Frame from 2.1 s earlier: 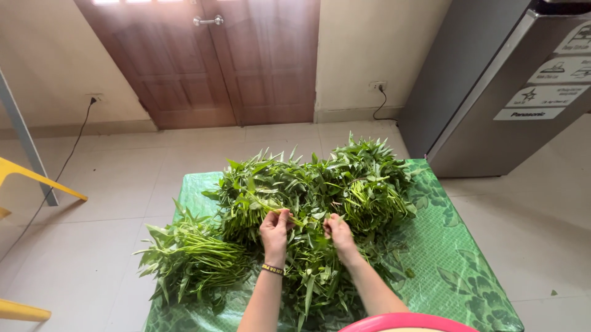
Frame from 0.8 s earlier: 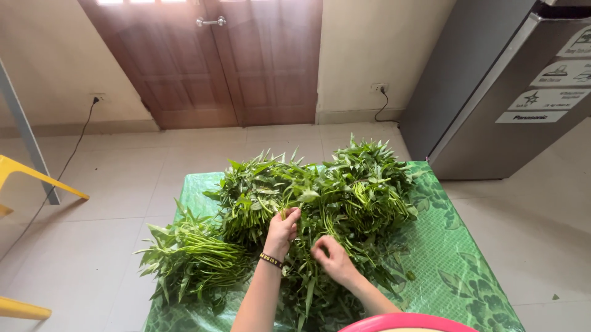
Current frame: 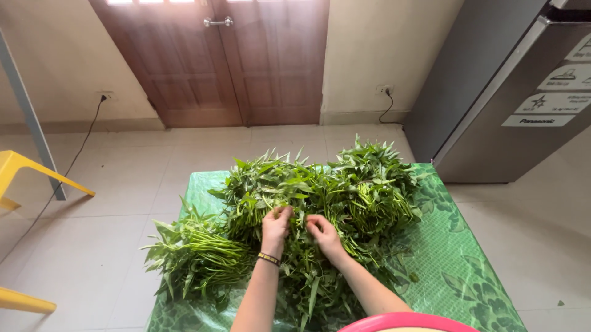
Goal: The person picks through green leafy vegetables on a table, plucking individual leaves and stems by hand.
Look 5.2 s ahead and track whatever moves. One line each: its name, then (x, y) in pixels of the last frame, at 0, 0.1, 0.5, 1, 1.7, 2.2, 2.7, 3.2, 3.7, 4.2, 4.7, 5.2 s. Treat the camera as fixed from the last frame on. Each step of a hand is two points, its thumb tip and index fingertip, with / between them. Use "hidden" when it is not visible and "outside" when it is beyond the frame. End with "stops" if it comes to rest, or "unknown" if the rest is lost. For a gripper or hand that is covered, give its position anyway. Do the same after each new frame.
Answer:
handful of leafy green stems: (283, 199) (292, 201) (276, 199) (275, 201) (274, 200) (308, 205) (278, 202) (276, 198) (281, 205) (275, 205) (290, 207) (295, 203)
left hand: (289, 208)/(290, 211) (295, 209)/(296, 212) (279, 202)/(281, 205) (276, 205)/(280, 208) (274, 204)/(280, 208) (315, 218)/(317, 219) (290, 211)/(291, 210) (289, 209)/(292, 210) (290, 211)/(292, 212) (286, 211)/(285, 219) (300, 216)/(301, 214) (300, 219)/(300, 212)
right hand: (308, 228)/(307, 224) (306, 214)/(305, 213) (299, 236)/(295, 236) (305, 239)/(306, 244) (332, 229)/(338, 227) (322, 231)/(326, 229) (317, 265)/(320, 256) (311, 232)/(312, 240) (331, 229)/(331, 239) (336, 235)/(339, 231) (318, 240)/(313, 237) (310, 217)/(305, 213)

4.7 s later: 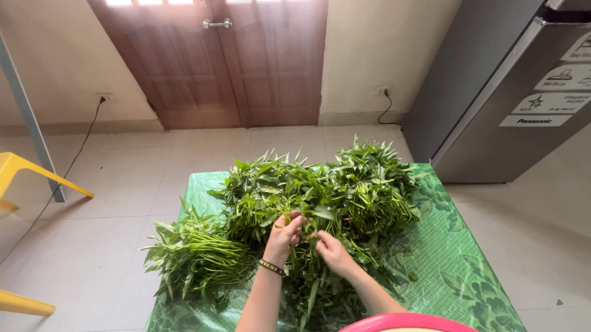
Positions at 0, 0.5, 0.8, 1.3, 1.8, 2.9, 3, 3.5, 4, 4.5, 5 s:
handful of leafy green stems: (288, 208) (293, 204) (289, 204) (282, 206) (263, 209) (285, 208) (287, 207) (255, 207) (267, 211) (282, 210) (276, 209)
left hand: (299, 217)/(299, 215) (299, 220)/(299, 213) (299, 219)/(301, 221) (291, 214)/(293, 216) (271, 212)/(276, 216) (297, 218)/(300, 218) (300, 220)/(301, 222) (266, 212)/(269, 214) (287, 216)/(286, 219) (297, 215)/(304, 222) (293, 216)/(292, 219)
right hand: (316, 241)/(312, 237) (308, 218)/(303, 214) (308, 216)/(305, 213) (302, 236)/(300, 237) (319, 237)/(316, 246) (311, 237)/(311, 231) (309, 238)/(311, 231) (318, 245)/(321, 251) (330, 228)/(337, 227) (309, 239)/(314, 233) (303, 229)/(301, 229)

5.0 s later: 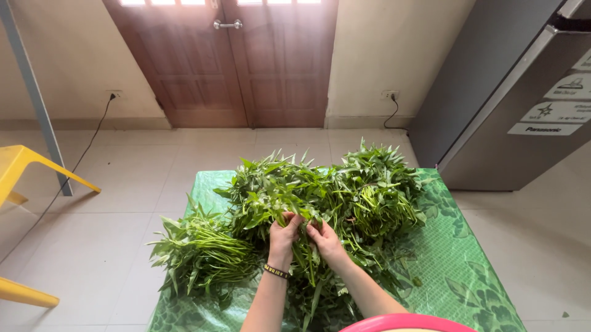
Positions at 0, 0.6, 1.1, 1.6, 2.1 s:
handful of leafy green stems: (282, 207) (284, 204) (268, 207) (268, 207) (263, 208)
left hand: (298, 215)/(297, 217) (298, 215)/(300, 215) (276, 206)/(281, 208) (282, 210)/(286, 211) (266, 207)/(275, 206)
right hand: (308, 228)/(306, 228) (311, 214)/(308, 210) (316, 234)/(315, 235) (313, 244)/(315, 243) (319, 286)/(315, 265)

